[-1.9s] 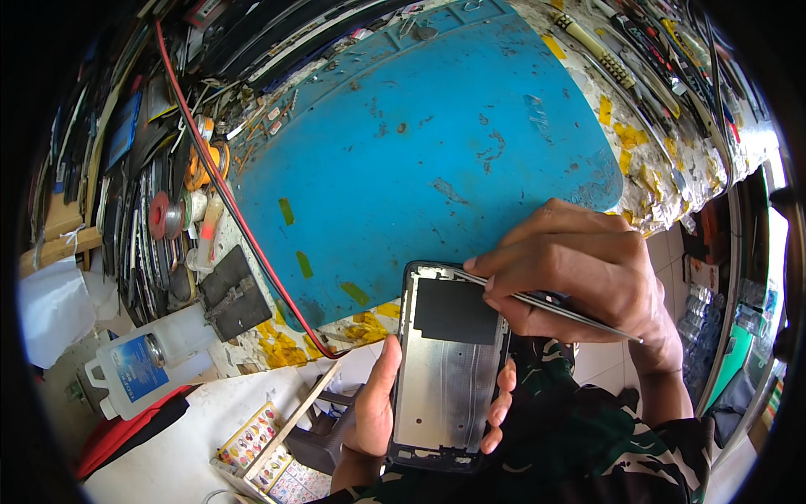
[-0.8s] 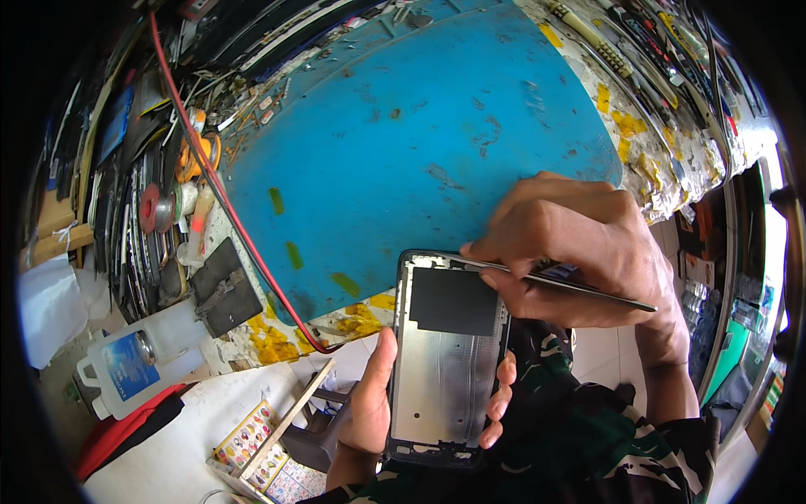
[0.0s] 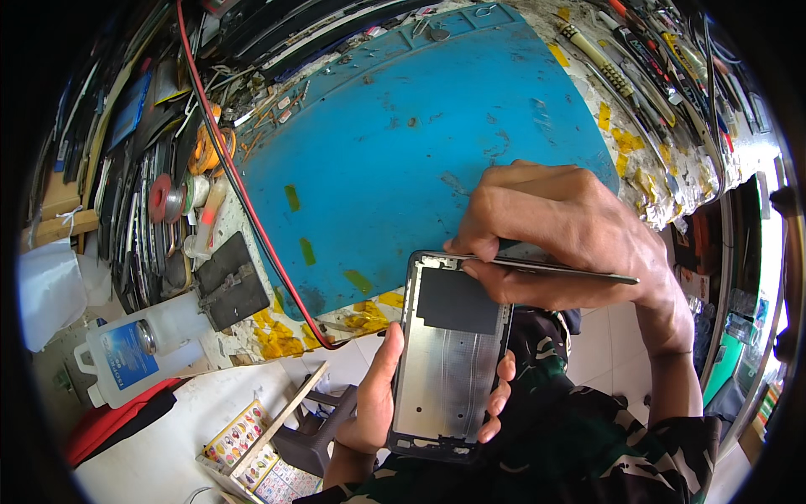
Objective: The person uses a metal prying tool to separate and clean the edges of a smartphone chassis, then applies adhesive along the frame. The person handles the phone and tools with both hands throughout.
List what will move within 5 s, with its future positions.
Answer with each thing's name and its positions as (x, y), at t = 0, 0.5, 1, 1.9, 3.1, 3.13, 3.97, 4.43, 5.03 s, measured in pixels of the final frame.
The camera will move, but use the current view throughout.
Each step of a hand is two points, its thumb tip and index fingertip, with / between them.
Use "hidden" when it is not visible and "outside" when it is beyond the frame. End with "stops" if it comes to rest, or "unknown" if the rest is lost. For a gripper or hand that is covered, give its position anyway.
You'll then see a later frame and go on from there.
smartphone chassis: (450, 357) (449, 357) (450, 355) (448, 355) (453, 357) (454, 358) (447, 342) (448, 340) (366, 374)
metal tweezers (prying tool): (539, 267) (512, 324) (572, 300) (591, 284) (605, 287) (606, 286) (584, 287) (566, 349) (557, 395)
left hand: (381, 312)/(490, 324) (379, 315)/(493, 326) (383, 315)/(484, 318) (373, 317)/(484, 310) (379, 341)/(490, 319) (379, 342)/(490, 319) (405, 390)/(475, 302) (380, 400)/(465, 305) (307, 457)/(371, 299)
right hand: (487, 265)/(501, 254) (463, 317)/(463, 302) (512, 298)/(539, 289) (542, 279)/(562, 263) (555, 277)/(568, 271) (556, 278)/(569, 272) (530, 277)/(538, 269) (527, 349)/(534, 335) (519, 385)/(535, 386)

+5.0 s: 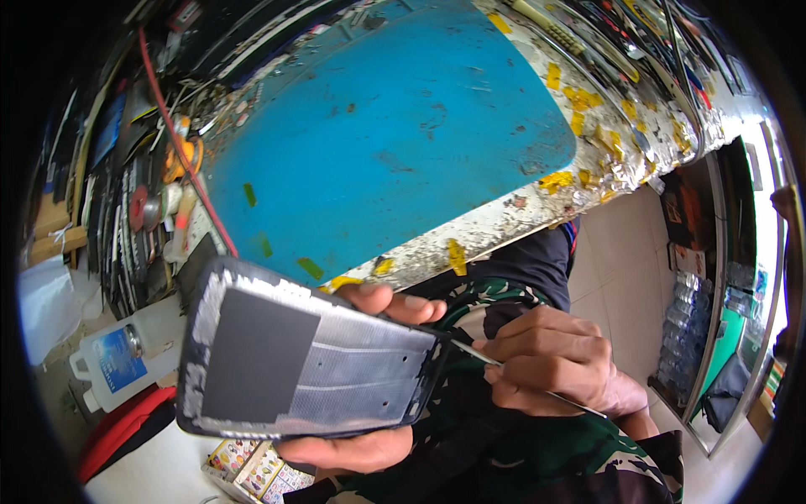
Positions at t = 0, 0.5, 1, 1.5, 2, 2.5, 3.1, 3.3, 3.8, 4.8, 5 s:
smartphone chassis: (315, 358) (235, 342) (202, 384) (288, 272) (414, 212) (259, 356) (352, 214) (341, 219) (231, 247) (345, 272) (377, 279)
metal tweezers (prying tool): (526, 378) (491, 405) (570, 204) (504, 86) (504, 86) (504, 86) (504, 86) (518, 72) (504, 59) stops
left hand: (264, 443)/(317, 282) (206, 456)/(203, 254) (201, 479)/(143, 291) (267, 417)/(232, 191) (481, 284)/(258, 142) (370, 495)/(221, 184) (255, 202)/(371, 119) (243, 211)/(357, 119) (164, 311)/(203, 154) (255, 330)/(339, 181) (285, 338)/(362, 200)
right hand: (491, 369)/(503, 369) (451, 396)/(459, 390) (518, 198)/(533, 177) (473, 343)/(448, 186) (591, 28)/(600, 5) (617, 21)/(613, 6) (511, 136)/(516, 91) (511, 158)/(509, 87) (436, 406)/(398, 293) (429, 242)/(454, 100) (424, 226)/(446, 77)

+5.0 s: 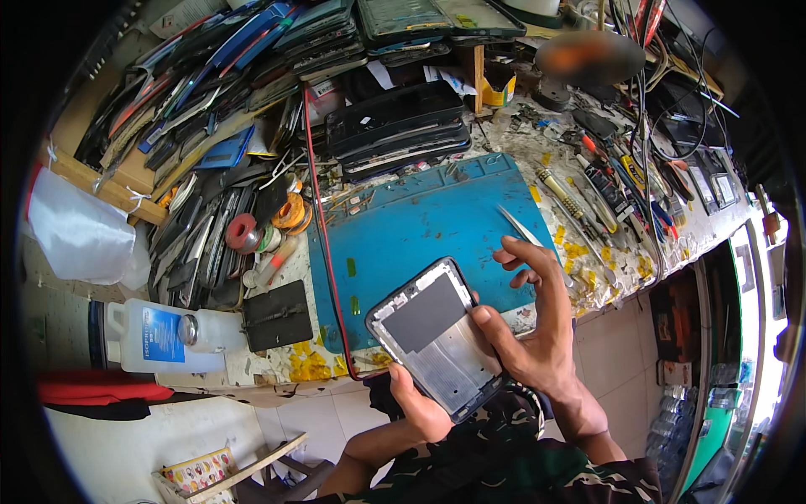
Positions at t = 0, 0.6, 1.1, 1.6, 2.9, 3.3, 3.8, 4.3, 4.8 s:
smartphone chassis: (438, 341) (466, 371) (469, 357) (467, 361) (364, 297) (422, 307) (424, 305) (430, 317) (433, 329)
left hand: (376, 362)/(433, 295) (403, 379)/(497, 339) (411, 365)/(496, 331) (419, 369)/(491, 333) (284, 340)/(368, 232) (348, 351)/(430, 261) (315, 388)/(424, 307) (328, 391)/(440, 320) (348, 385)/(454, 323)
right hand: (473, 316)/(504, 241) (487, 314)/(516, 237) (499, 294)/(507, 286) (488, 298)/(500, 287) (436, 451)/(413, 379) (427, 443)/(398, 351) (400, 424)/(370, 317) (411, 405)/(380, 344) (414, 396)/(393, 372)

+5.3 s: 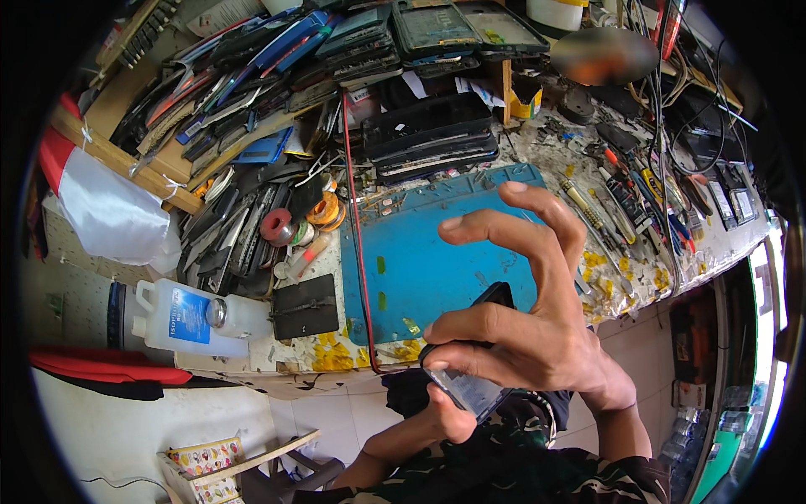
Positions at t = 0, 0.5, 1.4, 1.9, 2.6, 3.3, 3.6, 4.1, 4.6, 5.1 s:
smartphone chassis: (474, 365) (484, 364) (490, 356) (486, 358) (486, 362) (484, 359) (484, 360) (484, 366) (470, 346) (487, 338)
left hand: (417, 360)/(502, 326) (441, 362)/(514, 339) (435, 346)/(516, 334) (448, 352)/(507, 325) (453, 355)/(505, 326) (447, 345)/(508, 327) (441, 340)/(506, 330) (420, 356)/(507, 339) (421, 359)/(429, 332) (472, 351)/(495, 343)
right hand: (441, 366)/(445, 332) (460, 349)/(470, 314) (481, 321)/(479, 299) (491, 321)/(480, 301) (492, 322)/(483, 304) (491, 313)/(483, 295) (492, 311)/(485, 292) (549, 307)/(571, 301) (474, 363)/(473, 343) (475, 369)/(479, 340)

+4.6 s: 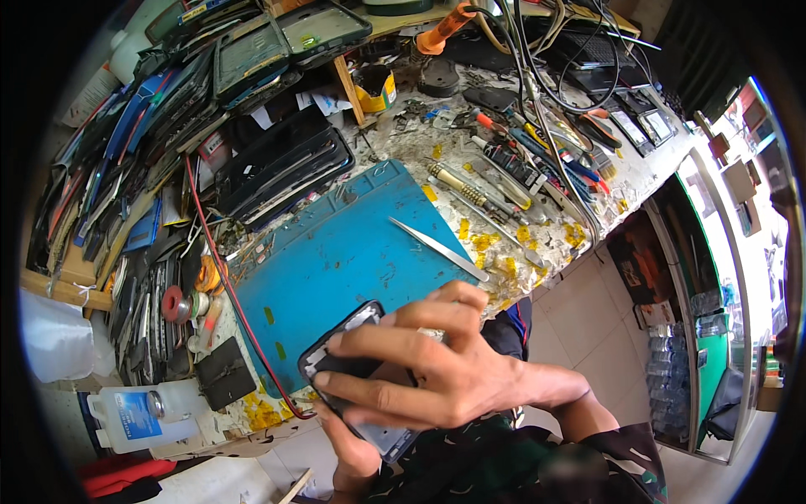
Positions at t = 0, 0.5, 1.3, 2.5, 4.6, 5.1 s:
smartphone chassis: (365, 381) (369, 375) (362, 377) (350, 382) (325, 397) (326, 395)
left hand: (329, 402)/(326, 374) (364, 388)/(382, 376) (375, 391)/(398, 377) (359, 387)/(384, 366) (275, 398)/(303, 365) (275, 387)/(297, 361)
right hand: (368, 401)/(351, 387) (368, 408)/(349, 389) (355, 403)/(335, 395) (346, 418)/(330, 413) (384, 480)/(358, 467) (361, 473)/(350, 467)

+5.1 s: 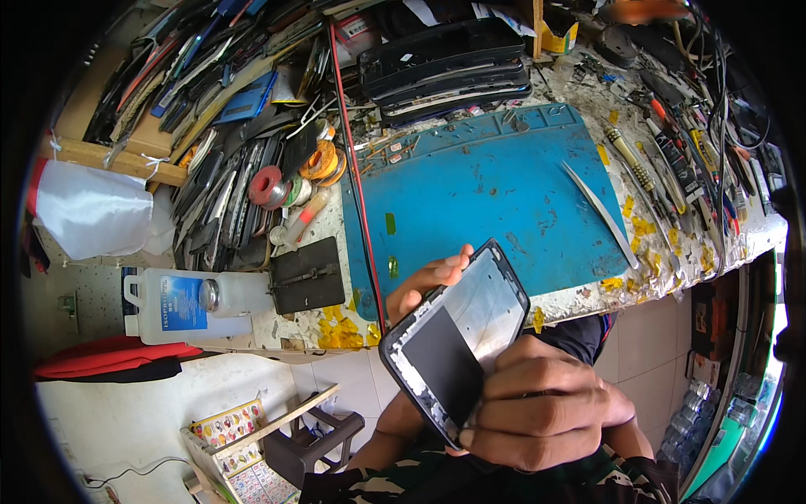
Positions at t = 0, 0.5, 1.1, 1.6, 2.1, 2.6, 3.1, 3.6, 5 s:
smartphone chassis: (458, 340) (458, 338) (456, 335) (460, 335) (455, 345) (449, 342) (446, 299) (511, 279) (507, 269)
black adhesive tube: (675, 163) (675, 163) (675, 163) (675, 163) (675, 163) (675, 163) (675, 163) (668, 152) (532, 343)
left hand: (384, 312)/(429, 289) (385, 304)/(428, 284) (383, 305)/(436, 284) (390, 309)/(416, 285) (395, 320)/(405, 284) (440, 443)/(350, 288) (345, 359)/(342, 241) (496, 327)/(413, 215) (496, 338)/(481, 313)
right hand: (467, 443)/(468, 438) (479, 448)/(466, 426) (469, 437)/(465, 424) (455, 432)/(461, 422) (467, 450)/(509, 419) (551, 397)/(568, 375) (607, 318)/(609, 328) (676, 177)/(679, 154) (541, 363)/(546, 333)

